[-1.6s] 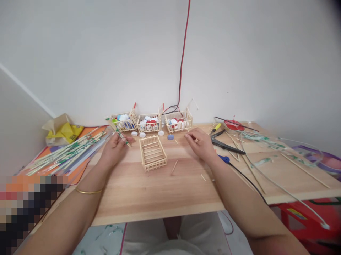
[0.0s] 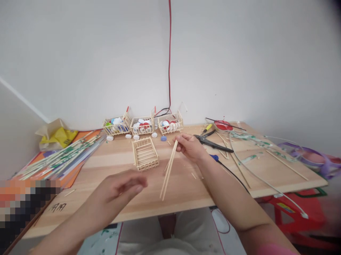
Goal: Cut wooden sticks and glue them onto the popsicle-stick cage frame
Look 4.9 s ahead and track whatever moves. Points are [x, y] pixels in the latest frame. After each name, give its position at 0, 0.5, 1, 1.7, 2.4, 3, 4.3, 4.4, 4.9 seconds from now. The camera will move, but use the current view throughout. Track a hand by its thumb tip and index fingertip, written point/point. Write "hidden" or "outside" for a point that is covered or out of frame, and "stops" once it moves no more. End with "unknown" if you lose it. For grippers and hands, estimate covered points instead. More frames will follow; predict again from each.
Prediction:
wooden chopstick: [168, 170] [170, 170] [155, 152] [148, 143] [155, 154] [158, 153] [157, 156] stops
wooden chopstick: [170, 171] [168, 171] [160, 155] [170, 140] [174, 146] stops
left hand: [143, 193]/[148, 190] [174, 168]/[175, 172] [145, 148]/[144, 145] [118, 145]/[118, 147] [131, 163]/[132, 167] [134, 162]/[135, 166] stops
right hand: [177, 136]/[175, 141] [166, 159]/[167, 163] [167, 155]/[168, 158] [175, 141]/[173, 144] [169, 147]/[172, 146] [166, 152]/[163, 152] [162, 154]/[161, 158] stops

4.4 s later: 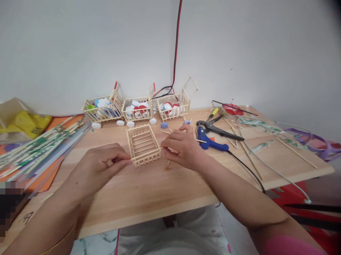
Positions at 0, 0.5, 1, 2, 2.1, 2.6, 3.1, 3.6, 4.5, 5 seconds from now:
black cutting pliers: [215, 130] [215, 130] [215, 130] [215, 130] [215, 130] [215, 130] [214, 129] [229, 109] [197, 175] [200, 182]
wooden chopstick: [158, 149] [159, 149] [158, 149] [167, 145] [168, 144] [172, 138] [173, 141] [171, 141] [188, 169] [192, 171]
left hand: [130, 160]/[131, 164] [130, 160]/[131, 163] [130, 159]/[130, 163] [163, 153]/[159, 157] [162, 151]/[159, 156] [152, 150]/[155, 151] [154, 153]/[157, 154] [154, 151]/[157, 155] [179, 180]/[178, 184] [184, 184]/[183, 194]
right hand: [166, 147]/[164, 151] [166, 147]/[165, 152] [166, 147]/[165, 152] [169, 150]/[167, 151] [168, 149]/[166, 148] [224, 123]/[217, 123] [223, 136]/[222, 134] [240, 118]/[237, 125] [228, 206]/[183, 181] [197, 208]/[178, 182]

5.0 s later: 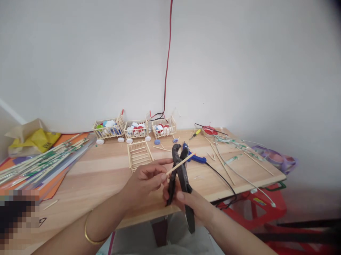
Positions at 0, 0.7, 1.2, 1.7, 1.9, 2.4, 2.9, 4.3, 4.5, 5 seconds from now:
black cutting pliers: [180, 177] [181, 171] [187, 179] [183, 181] [179, 180] [179, 181] [177, 182] [186, 191] [193, 184] [182, 169]
wooden chopstick: [174, 168] [180, 173] [179, 170] [173, 162] [176, 164] [176, 168] [173, 173] [168, 174] [166, 164] [165, 155]
left hand: [169, 176]/[169, 184] [175, 180]/[173, 186] [173, 177]/[173, 183] [168, 169]/[167, 174] [170, 172]/[169, 178] [166, 173]/[168, 179] [167, 174]/[168, 182] [171, 175]/[170, 181] [167, 168]/[165, 173] [178, 179]/[174, 172]
right hand: [177, 193]/[166, 181] [208, 195]/[180, 179] [192, 214]/[171, 182] [188, 201]/[184, 170] [186, 199]/[181, 169] [184, 199]/[180, 170] [184, 201]/[178, 176] [189, 210]/[182, 209] [200, 198]/[184, 192] [181, 195]/[191, 166]

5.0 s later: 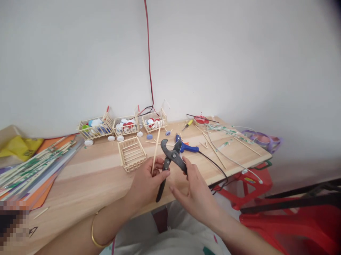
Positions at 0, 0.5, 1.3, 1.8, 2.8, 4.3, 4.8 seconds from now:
black cutting pliers: [172, 161] [181, 173] [201, 141] [168, 127] [167, 130] [170, 129] [183, 122]
wooden chopstick: [156, 149] [159, 153] [166, 160] [146, 152] [142, 155] [150, 148] [150, 139]
left hand: [170, 171]/[166, 165] [174, 178]/[171, 173] [155, 168]/[162, 164] [132, 159]/[138, 160] [121, 166]/[122, 170] [145, 152]/[144, 157] [143, 146]/[143, 151]
right hand: [174, 186]/[183, 157] [217, 214]/[165, 182] [184, 155]/[188, 145] [156, 146]/[157, 138] [158, 144]/[160, 138] [160, 141]/[163, 136] [173, 133]/[174, 128]

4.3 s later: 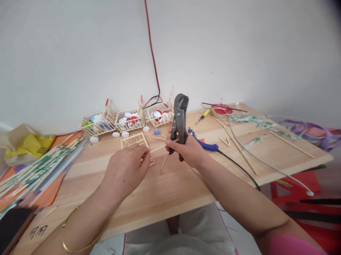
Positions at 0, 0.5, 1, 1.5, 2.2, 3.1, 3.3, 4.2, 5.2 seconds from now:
black cutting pliers: [180, 124] [204, 112] [165, 181] [150, 191] [172, 188] [183, 186] [183, 185] [177, 167] [173, 178]
wooden chopstick: [155, 149] [154, 139] [159, 146] [163, 156] [171, 159] [162, 190] [162, 189] [172, 177] [174, 184]
left hand: [148, 154]/[148, 159] [145, 148]/[145, 153] [152, 157]/[155, 163] [153, 166]/[159, 168] [164, 172]/[165, 177] [177, 174]/[171, 179] [178, 174]/[172, 178] [177, 179]/[180, 185] [179, 187]/[179, 197]
right hand: [166, 141]/[171, 133] [183, 131]/[186, 123] [188, 188]/[178, 159] [181, 186]/[170, 162] [186, 194]/[187, 190] [193, 193]/[201, 197] [194, 194]/[203, 199] [179, 178]/[184, 151] unknown

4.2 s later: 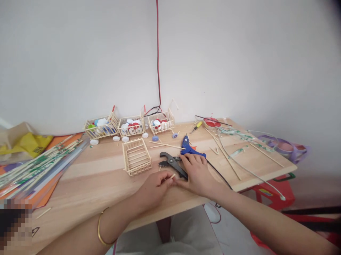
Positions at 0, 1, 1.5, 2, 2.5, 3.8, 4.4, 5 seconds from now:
black cutting pliers: [176, 166] [174, 172] [174, 172] [174, 172] [174, 172] [174, 172] [174, 172] [176, 168]
wooden chopstick: [169, 178] [171, 185] [165, 182] [164, 178] [165, 171] [167, 180] [165, 170] [165, 169]
short wooden stick piece: hidden hidden [178, 177] [163, 165] [167, 170] [168, 179] [167, 168] [167, 167]
left hand: [174, 180]/[176, 186] [175, 187]/[175, 197] [173, 172]/[177, 176] [168, 169]/[170, 169] [173, 173]/[175, 176] [174, 173]/[177, 182] [170, 169]/[171, 176] [169, 170]/[173, 169]

